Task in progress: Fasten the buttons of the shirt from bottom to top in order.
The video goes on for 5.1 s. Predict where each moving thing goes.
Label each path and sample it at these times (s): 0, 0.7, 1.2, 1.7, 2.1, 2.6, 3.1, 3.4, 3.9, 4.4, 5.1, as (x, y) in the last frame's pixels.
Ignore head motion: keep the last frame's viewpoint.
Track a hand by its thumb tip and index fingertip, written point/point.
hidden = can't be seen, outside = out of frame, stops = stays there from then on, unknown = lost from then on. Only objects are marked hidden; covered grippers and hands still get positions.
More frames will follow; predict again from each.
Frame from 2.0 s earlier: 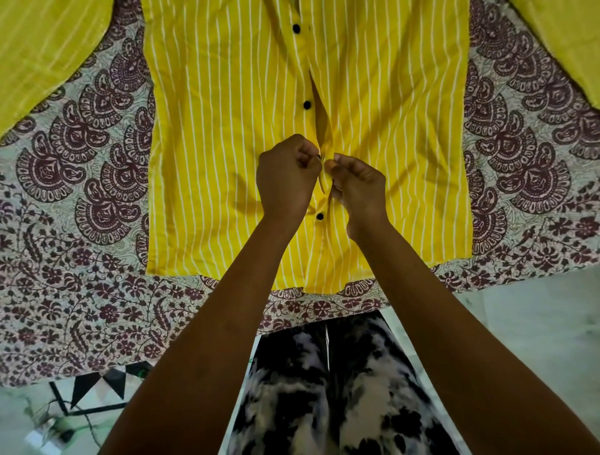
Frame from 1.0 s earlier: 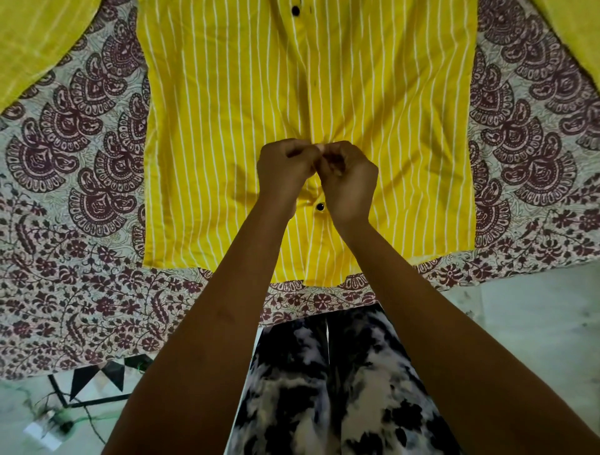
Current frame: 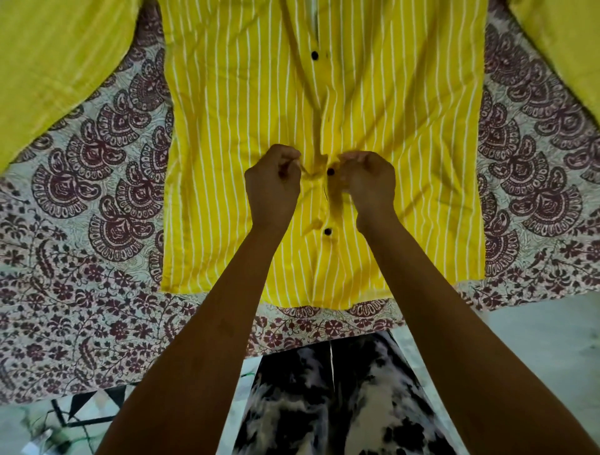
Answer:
yellow striped shirt: (323, 117) (329, 124) (336, 124) (337, 124) (333, 122) (329, 116) (324, 116) (324, 115) (324, 117) (325, 120) (332, 117)
left hand: (294, 162)/(297, 155) (333, 127)/(328, 118) (328, 123)/(331, 124) (333, 127)/(338, 123) (328, 131)/(333, 126) (327, 121)/(326, 117) (314, 124)/(313, 122) (317, 115)/(315, 114) (309, 74)/(311, 66) (306, 61)/(317, 52) (318, 58)/(316, 55)
right hand: (344, 161)/(338, 159) (351, 122)/(349, 123) (347, 131)/(351, 127) (349, 134)/(342, 132) (341, 132)/(338, 127) (335, 128)/(334, 123) (330, 121)/(324, 126) (330, 121)/(327, 121) (317, 92)/(332, 75) (306, 82)/(328, 55) (338, 68)/(338, 54)

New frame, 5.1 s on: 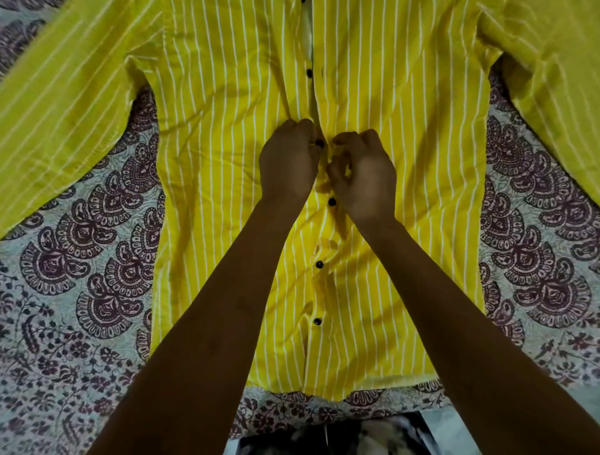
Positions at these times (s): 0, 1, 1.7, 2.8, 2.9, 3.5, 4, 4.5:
left hand: (314, 145)/(312, 139) (326, 134)/(334, 138) (325, 141)/(330, 141) (322, 143)/(328, 145) (316, 137)/(321, 139) (311, 68)/(322, 55) (310, 66)/(318, 67) (332, 64)/(334, 62)
right hand: (333, 159)/(334, 141) (346, 155)/(335, 144) (342, 149)/(334, 143) (332, 146)/(326, 152) (332, 143)/(326, 150) (325, 104)/(343, 70) (341, 71)/(338, 65) (343, 82)/(337, 72)

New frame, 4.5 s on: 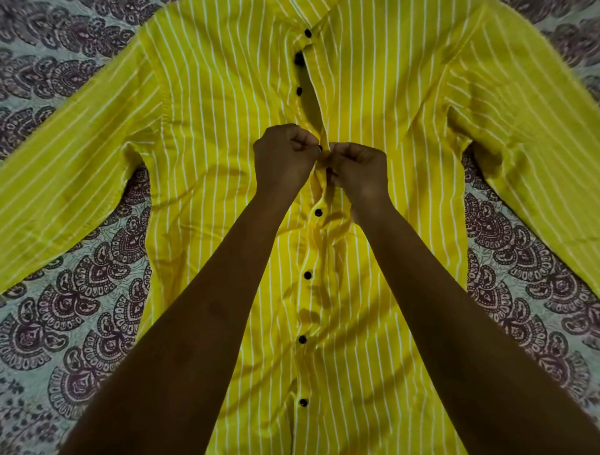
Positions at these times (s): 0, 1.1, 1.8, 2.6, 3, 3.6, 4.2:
left hand: (316, 149)/(318, 147) (318, 152)/(318, 150) (306, 152)/(308, 147) (306, 158)/(309, 151) (311, 155)/(305, 147) (309, 158)/(317, 150) (312, 156)/(299, 148)

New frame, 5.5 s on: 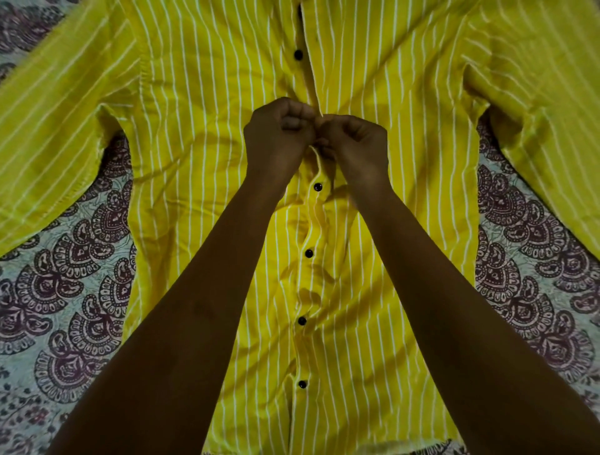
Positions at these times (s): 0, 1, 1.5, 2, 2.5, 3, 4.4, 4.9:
left hand: (316, 129)/(314, 119) (319, 120)/(316, 113) (308, 124)/(316, 122) (306, 116)/(307, 119) (309, 104)/(298, 96) (294, 50)/(292, 44) (314, 9)/(316, 13) (313, 20)/(322, 15)
right hand: (323, 125)/(314, 124) (330, 120)/(324, 122) (317, 132)/(318, 131) (318, 128)/(315, 129) (329, 104)/(333, 101) (317, 44)/(334, 24) (333, 27)/(323, 22) (330, 22)/(327, 26)

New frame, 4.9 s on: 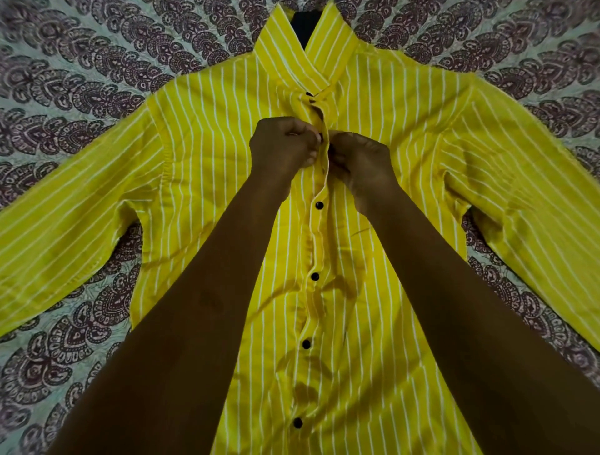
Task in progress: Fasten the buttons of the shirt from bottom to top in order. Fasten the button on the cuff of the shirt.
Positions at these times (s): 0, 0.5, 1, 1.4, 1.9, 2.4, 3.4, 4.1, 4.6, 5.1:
yellow striped shirt: (307, 344) (305, 343) (306, 343) (303, 343) (303, 343) (303, 343) (422, 316) (392, 313) (395, 312) (414, 338)
left hand: (312, 139)/(319, 137) (317, 141)/(317, 140) (307, 136)/(309, 135) (298, 158)/(296, 148) (358, 391)/(353, 359) outside outside outside outside outside
right hand: (326, 140)/(323, 144) (320, 146)/(320, 146) (318, 147)/(315, 153) (330, 171)/(333, 158) (418, 415)/(425, 381) outside outside outside outside outside

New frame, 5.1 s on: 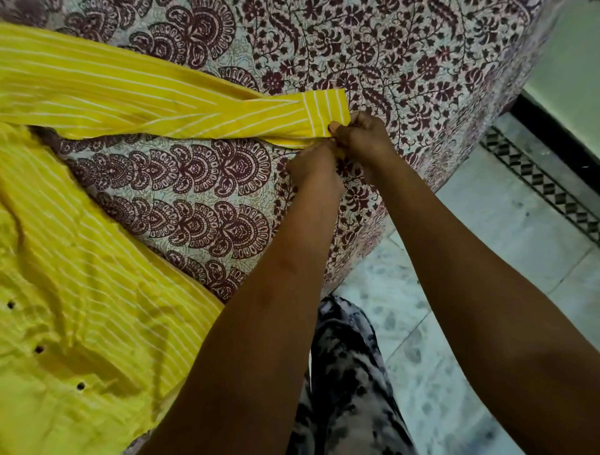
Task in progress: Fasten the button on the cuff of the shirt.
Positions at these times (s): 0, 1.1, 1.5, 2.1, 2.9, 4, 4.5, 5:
yellow striped shirt: (19, 253) outside outside outside outside (3, 257) stops
left hand: (337, 148)/(333, 147) (280, 166)/(278, 158) (285, 163)/(283, 147) (279, 165)/(287, 152) (288, 164)/(284, 160) (275, 156)/(282, 159) (281, 167)/(273, 161) (278, 182)/(260, 196)
right hand: (332, 129)/(343, 130) (321, 151)/(323, 145) (297, 160)/(296, 159) (293, 159)/(300, 170) (292, 153)/(296, 162) (306, 155)/(303, 136) (347, 171)/(337, 193) (326, 192)/(341, 176)

